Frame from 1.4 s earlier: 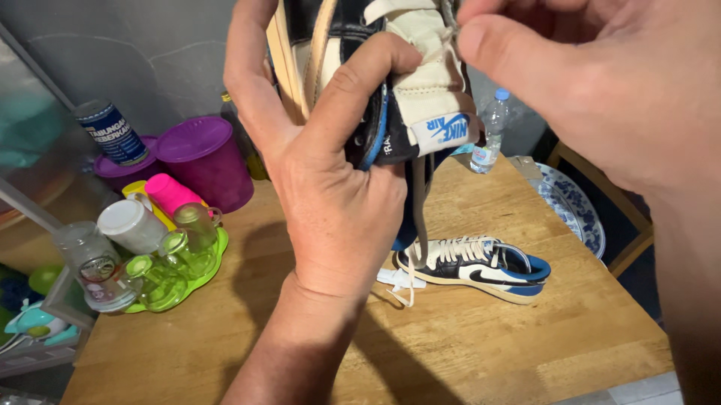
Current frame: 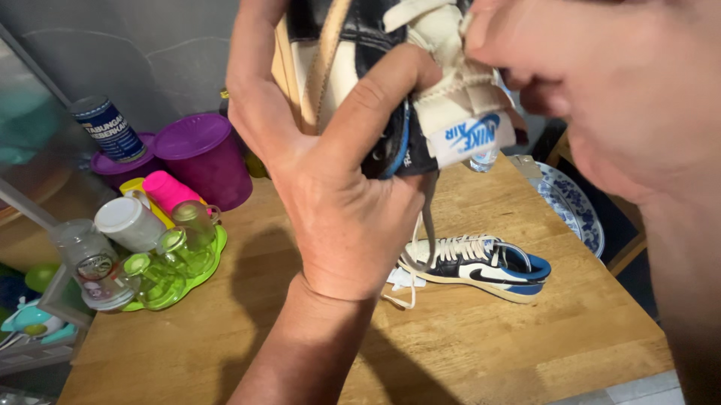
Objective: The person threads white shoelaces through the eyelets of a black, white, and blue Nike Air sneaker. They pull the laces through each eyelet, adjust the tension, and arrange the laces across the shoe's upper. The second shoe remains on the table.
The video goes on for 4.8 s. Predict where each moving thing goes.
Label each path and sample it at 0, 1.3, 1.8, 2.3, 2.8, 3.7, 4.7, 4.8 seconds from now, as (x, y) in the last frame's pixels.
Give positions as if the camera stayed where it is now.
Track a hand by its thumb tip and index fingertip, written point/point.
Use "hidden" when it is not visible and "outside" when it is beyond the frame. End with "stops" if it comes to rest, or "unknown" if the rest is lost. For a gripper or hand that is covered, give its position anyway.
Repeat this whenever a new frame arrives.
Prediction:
black, white and blue Nike sneaker: (400, 84) (368, 120) (407, 114) (412, 113) (431, 117) (435, 78) (488, 73) (473, 59)
white shoelace: (451, 23) (441, 47) (457, 59) (496, 57) (489, 100) (452, 106) (520, 78) (517, 70)
left hand: (433, 125)/(426, 90) (382, 129)/(360, 95) (411, 128)/(390, 41) (386, 108)/(376, 22) (393, 116)/(375, 2) (398, 69)/(403, 47) (463, 76)/(472, 63) (479, 73)/(477, 54)
right hand: (493, 33)/(488, 34) (545, 36)/(537, 29) (489, 110)/(483, 68) (551, 52)/(542, 45) (533, 39)/(475, 46) (480, 75)/(495, 79) (566, 28)/(489, 19) (569, 10)/(489, 4)

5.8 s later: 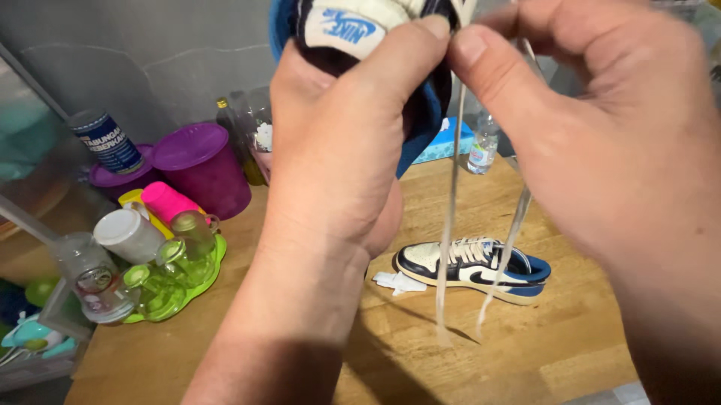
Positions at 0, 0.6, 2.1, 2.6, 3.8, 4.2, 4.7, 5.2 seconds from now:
black, white and blue Nike sneaker: (366, 39) (359, 49) (342, 47) (325, 60) (326, 53) (342, 52) (351, 34) (377, 58)
white shoelace: (467, 101) (433, 148) (416, 112) (425, 153) (523, 172) (453, 139) (469, 134) (456, 131)
left hand: (426, 30)/(418, 4) (401, 65)/(389, 30) (394, 56)/(383, 17) (364, 74)/(348, 34) (375, 69)/(365, 35) (398, 76)/(388, 30) (385, 56)/(397, 28) (412, 71)/(418, 35)
right hand: (470, 47)/(464, 41) (435, 192)/(444, 194) (473, 97)/(469, 66) (446, 195)/(433, 213) (500, 33)/(485, 28) (447, 46)/(443, 39) (461, 34)/(462, 21) (449, 71)/(452, 52)

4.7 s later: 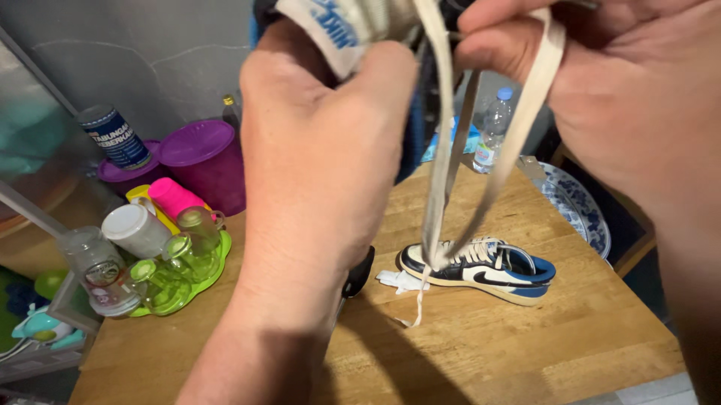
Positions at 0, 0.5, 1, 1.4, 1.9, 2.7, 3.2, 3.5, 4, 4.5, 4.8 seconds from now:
black, white and blue Nike sneaker: (355, 34) (381, 57) (373, 136) (391, 109) (404, 86) (391, 78) (404, 74) (388, 50) (355, 54) (373, 68) (375, 71)
white shoelace: (473, 135) (460, 132) (408, 176) (421, 147) (447, 108) (425, 79) (447, 86) (425, 133) (406, 105) (423, 58) (430, 61)
left hand: (389, 56)/(402, 27) (416, 71)/(423, 34) (386, 164)/(382, 138) (401, 147)/(399, 120) (373, 104)/(406, 82) (417, 101)/(440, 128) (426, 87)/(445, 130) (391, 74)/(406, 64) (362, 64)/(368, 37) (405, 87)/(408, 68) (409, 80)/(405, 55)
right hand: (466, 34)/(468, 20) (454, 71)/(457, 52) (440, 194)/(413, 160) (406, 184)/(431, 132) (453, 142)/(498, 81) (433, 135)/(433, 109) (461, 116)/(472, 114) (408, 276)/(409, 280) (457, 123)/(469, 93) (445, 57)/(442, 69) (450, 64)/(464, 32)

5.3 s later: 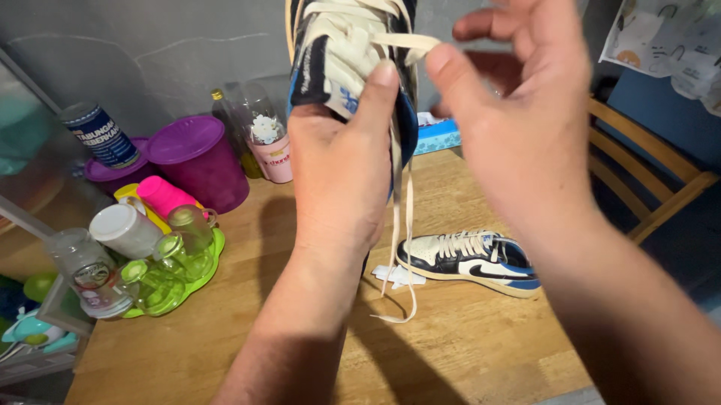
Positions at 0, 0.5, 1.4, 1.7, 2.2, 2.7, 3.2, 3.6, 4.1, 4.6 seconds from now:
black, white and blue Nike sneaker: (349, 62) (336, 55) (341, 61) (345, 53) (388, 94) (399, 165) (407, 157) (416, 144) (401, 147) (399, 176)
white shoelace: (403, 51) (388, 38) (387, 53) (394, 71) (419, 107) (402, 140) (398, 121) (416, 100) (412, 110) (423, 147)
left hand: (388, 62)/(381, 39) (363, 34)/(389, 102) (375, 64)/(387, 70) (371, 67)/(371, 46) (396, 103)/(413, 94) (458, 202)/(450, 241) (411, 135)/(324, 134) (430, 141)/(307, 119) (401, 121)/(280, 132) (397, 128)/(320, 178)
right hand: (433, 55)/(475, 6) (384, 125)/(407, 95) (392, 148)/(406, 124) (407, 193)/(429, 185) (417, 156)/(458, 94) (458, 184)/(455, 167) (479, 162)/(470, 137) (502, 129)/(526, 113) (474, 161)/(475, 140) (462, 171)/(459, 166)

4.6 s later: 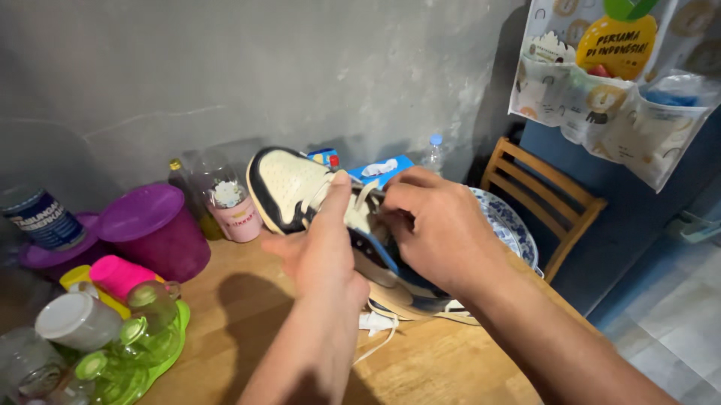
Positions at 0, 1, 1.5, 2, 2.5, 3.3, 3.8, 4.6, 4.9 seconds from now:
black, white and blue Nike sneaker: (344, 219) (313, 175) (332, 197) (359, 188) (346, 176) (361, 159) (351, 163) (332, 167) (332, 166)
white shoelace: (360, 197) (327, 146) (348, 172) (365, 145) (358, 125) (377, 102) (370, 104) (359, 117) (355, 110)
left hand: (340, 179)/(279, 218) (249, 128)/(227, 147) (309, 167)/(217, 215) (355, 157)/(352, 134) (347, 133)/(346, 111) (374, 107)/(369, 85) (359, 104)/(359, 90) (338, 94)/(335, 90) (350, 92)/(343, 90)
right hand: (393, 215)/(390, 212) (368, 188)/(379, 171) (373, 178)/(365, 166) (391, 162)/(383, 151) (382, 145)/(382, 140) (383, 115)/(382, 109) (385, 115)/(382, 112) (368, 112)/(369, 114) (365, 124)/(371, 117)

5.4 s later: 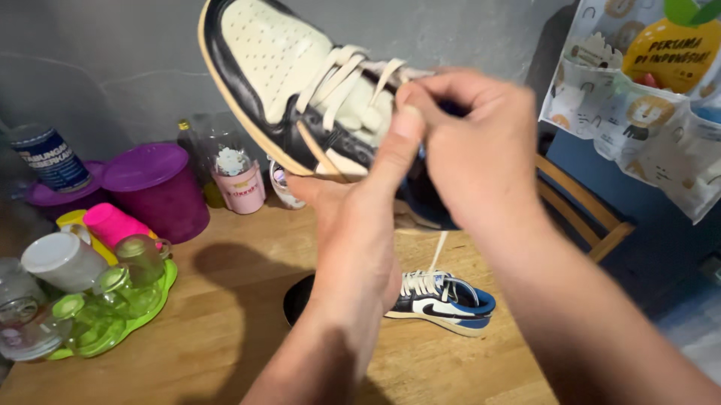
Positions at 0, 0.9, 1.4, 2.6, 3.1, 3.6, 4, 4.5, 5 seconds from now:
black, white and blue Nike sneaker: (338, 113) (352, 126) (347, 133) (328, 117) (333, 123) (318, 100) (325, 152) (329, 204) (323, 138)
white shoelace: (360, 81) (381, 93) (382, 103) (366, 81) (371, 86) (351, 78) (357, 142) (351, 191) (349, 128)
left hand: (397, 121)/(305, 149) (356, 122)/(243, 110) (338, 112)/(293, 89) (308, 98)/(277, 72) (317, 96)/(289, 72) (347, 114)/(217, 131) (371, 183)/(257, 195) (357, 204)/(290, 224) (350, 150)/(291, 126)
right hand: (407, 88)/(403, 85) (404, 93)/(404, 80) (411, 100)/(413, 73) (392, 111)/(396, 106) (385, 106)/(379, 97) (375, 130)/(392, 108) (383, 161)/(392, 155) (372, 221)/(384, 216) (385, 173)/(397, 168)

